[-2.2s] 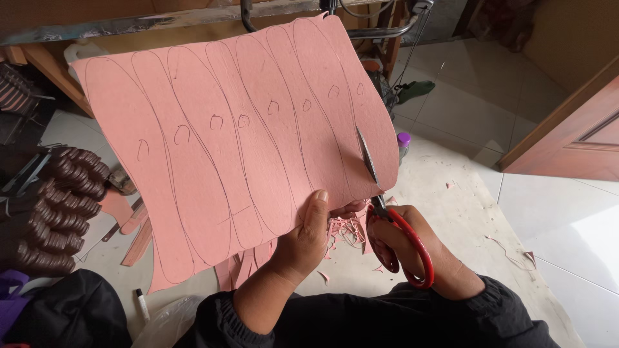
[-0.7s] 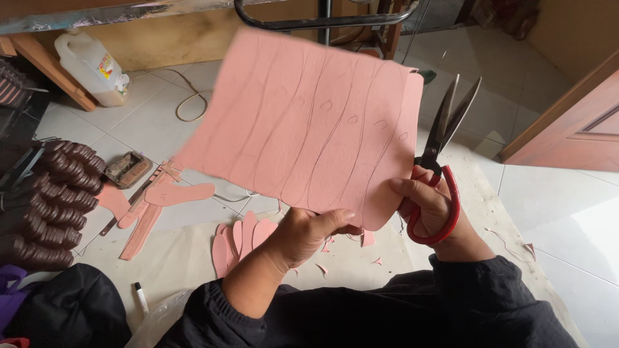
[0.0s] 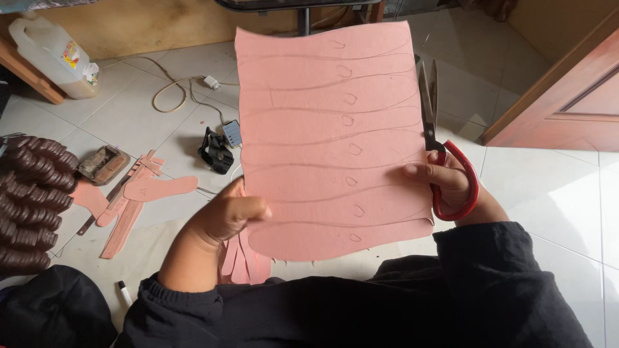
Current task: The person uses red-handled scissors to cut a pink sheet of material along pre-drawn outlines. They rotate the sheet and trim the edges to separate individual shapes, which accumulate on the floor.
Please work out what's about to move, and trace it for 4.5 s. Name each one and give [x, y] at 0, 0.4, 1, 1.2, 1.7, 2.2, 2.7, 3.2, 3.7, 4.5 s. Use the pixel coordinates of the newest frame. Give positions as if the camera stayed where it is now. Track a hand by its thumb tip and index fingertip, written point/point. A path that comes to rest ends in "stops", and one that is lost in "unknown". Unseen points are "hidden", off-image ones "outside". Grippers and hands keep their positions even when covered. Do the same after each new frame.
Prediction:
red-handled scissors: [437, 150] [453, 147] [376, 186] [355, 225] [326, 243] [325, 249] [324, 247] [316, 238] [310, 241] [323, 229]
pink sheet with drawn outlines: [331, 143] [376, 88] [350, 82] [289, 102] [319, 123] [315, 119] [319, 139] [316, 115] [375, 100] [363, 96]
left hand: [265, 208]/[288, 184] [318, 173]/[325, 145] [233, 126]/[248, 135] [218, 124]/[231, 132] [232, 137]/[238, 148] [231, 137]/[234, 149] [233, 133]/[239, 145] [235, 137]/[243, 150] [248, 158]/[254, 166] [267, 155]/[273, 164]
right hand: [412, 169]/[414, 172] [414, 138]/[399, 136] [355, 203]/[361, 215] [341, 240]/[347, 250] [316, 246]/[335, 278] [315, 249]/[337, 292] [311, 251]/[338, 278] [307, 252]/[308, 277] [297, 260]/[288, 252] [310, 246]/[303, 244]

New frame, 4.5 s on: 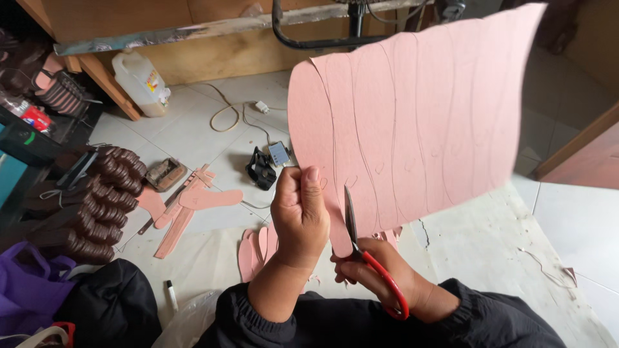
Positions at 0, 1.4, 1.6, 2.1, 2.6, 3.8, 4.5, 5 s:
red-handled scissors: [358, 251] [366, 269] [371, 272] [396, 251] [396, 242] [408, 240] [422, 240] [423, 248]
pink sheet with drawn outlines: [406, 126] [367, 126] [366, 135] [367, 106] [411, 90] [429, 101] [441, 101] [442, 110]
left hand: [311, 175]/[316, 184] [286, 161]/[291, 168] [283, 160]/[289, 164] [282, 155]/[279, 143] [305, 164]/[310, 166] [326, 179]/[341, 182] [349, 197]/[359, 192] [354, 203]/[364, 199]
right hand: [345, 267]/[337, 265] [355, 292]/[369, 292] [362, 295]/[378, 294] [383, 268]/[391, 273] [389, 258]/[387, 273] [388, 269]/[387, 263] [397, 236]/[389, 227] [390, 220]/[383, 203]

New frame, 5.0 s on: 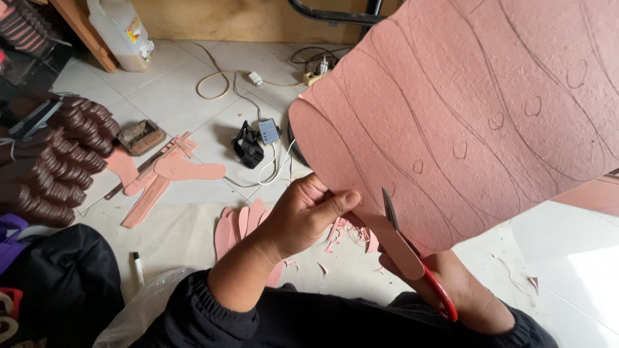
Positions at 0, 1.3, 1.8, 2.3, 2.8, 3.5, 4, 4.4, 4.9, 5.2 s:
red-handled scissors: [411, 249] [407, 240] [403, 238] [399, 241] [397, 250] [391, 245] [388, 250] [383, 254] [402, 250] [400, 246]
pink sheet with drawn outlines: [459, 111] [438, 122] [430, 120] [433, 120] [450, 129] [445, 125] [427, 131] [456, 131] [455, 142] [449, 136]
left hand: [352, 196]/[362, 193] [350, 191]/[360, 190] [349, 190]/[357, 191] [340, 173]/[348, 188] [339, 194]/[350, 212] [334, 190]/[330, 218] [322, 183]/[334, 192] [326, 182]/[348, 187] [346, 200]/[363, 210] [344, 200]/[360, 206]
right hand: [382, 217]/[377, 199] [390, 263]/[398, 257] [374, 205]/[378, 199] [366, 197]/[371, 190] [363, 204]/[367, 198] [363, 199]/[366, 194] [357, 211]/[360, 205] [367, 275]/[368, 269] [372, 247]/[373, 243] [377, 252]/[378, 247]

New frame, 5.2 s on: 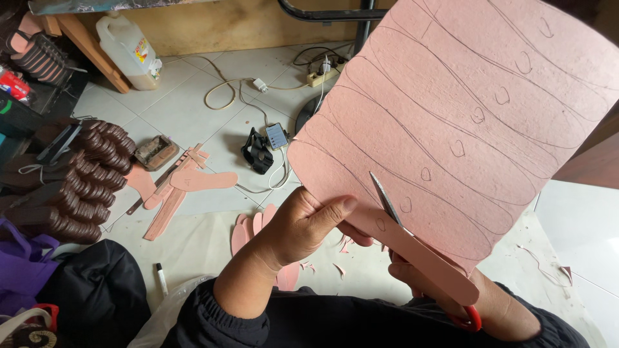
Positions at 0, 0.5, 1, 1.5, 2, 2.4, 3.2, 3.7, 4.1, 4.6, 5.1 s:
red-handled scissors: [416, 242] [420, 238] [419, 239] [417, 235] [401, 259] [400, 268] [387, 256] [392, 249] [396, 250] [397, 246] [397, 243]
pink sheet with drawn outlines: [455, 126] [449, 124] [449, 128] [453, 124] [414, 133] [427, 142] [423, 148] [423, 144] [438, 142] stops
left hand: [351, 200]/[369, 205] [353, 198]/[371, 206] [351, 199]/[370, 197] [352, 193]/[365, 202] [327, 181]/[330, 174] [324, 188]/[337, 193] [331, 182]/[333, 192] [345, 199]/[358, 199] [351, 203]/[361, 206] [352, 196]/[346, 214] [353, 193]/[348, 212]
right hand: [392, 249]/[393, 244] [398, 233]/[399, 227] [393, 203]/[393, 197] [398, 235]/[397, 229] [377, 280]/[376, 299] [384, 294]/[369, 291] [369, 277]/[363, 271] [371, 271]/[371, 271] [371, 260]/[375, 267] [379, 263]/[384, 269] [377, 260]/[386, 270]

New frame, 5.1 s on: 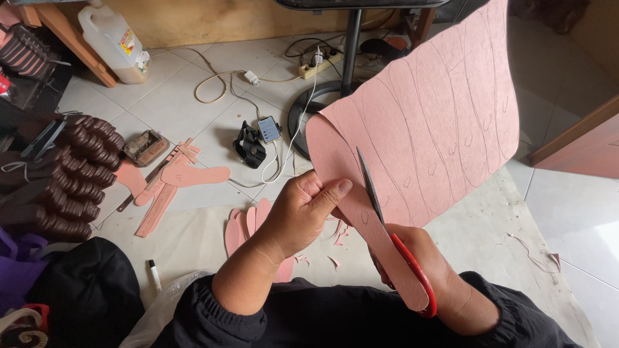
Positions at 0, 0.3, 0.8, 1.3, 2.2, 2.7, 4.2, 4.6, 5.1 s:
pink sheet with drawn outlines: [426, 130] [428, 127] [427, 127] [426, 124] [431, 131] [433, 132] [443, 132] [460, 135] [449, 138]
left hand: [345, 185]/[340, 204] [345, 185]/[343, 202] [351, 189]/[359, 204] [349, 187]/[354, 207] [343, 179]/[337, 190] [341, 177]/[340, 187] [352, 184]/[351, 193] [358, 189]/[355, 200] [336, 166]/[344, 166]
right hand: [371, 251]/[380, 261] [371, 250]/[374, 255] [374, 247]/[378, 252] [372, 242]/[378, 250] [368, 256]/[370, 253] [372, 257]/[371, 246] [371, 254]/[371, 239] [377, 243]/[372, 233] [364, 248]/[366, 243]

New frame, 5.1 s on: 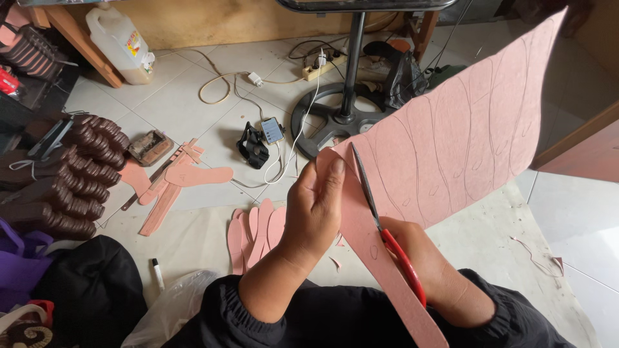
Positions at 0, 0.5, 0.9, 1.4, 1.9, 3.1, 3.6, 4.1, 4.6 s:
pink sheet with drawn outlines: [453, 140] [453, 145] [454, 145] [446, 144] [454, 157] [446, 150] [417, 158] [374, 150] [372, 152]
left hand: [340, 167]/[347, 167] [355, 175]/[353, 188] [356, 176]/[360, 179] [350, 174]/[354, 175] [359, 182]/[364, 181] [352, 179]/[361, 181] [352, 182]/[359, 182] [349, 189]/[346, 194] [336, 176]/[346, 186]
right hand: [367, 249]/[368, 244] [370, 252]/[373, 245] [368, 249]/[370, 245] [369, 250]/[370, 246] [367, 246]/[370, 246] [374, 238]/[367, 242] [366, 244]/[354, 240] [370, 253]/[372, 249] [369, 252]/[364, 255]

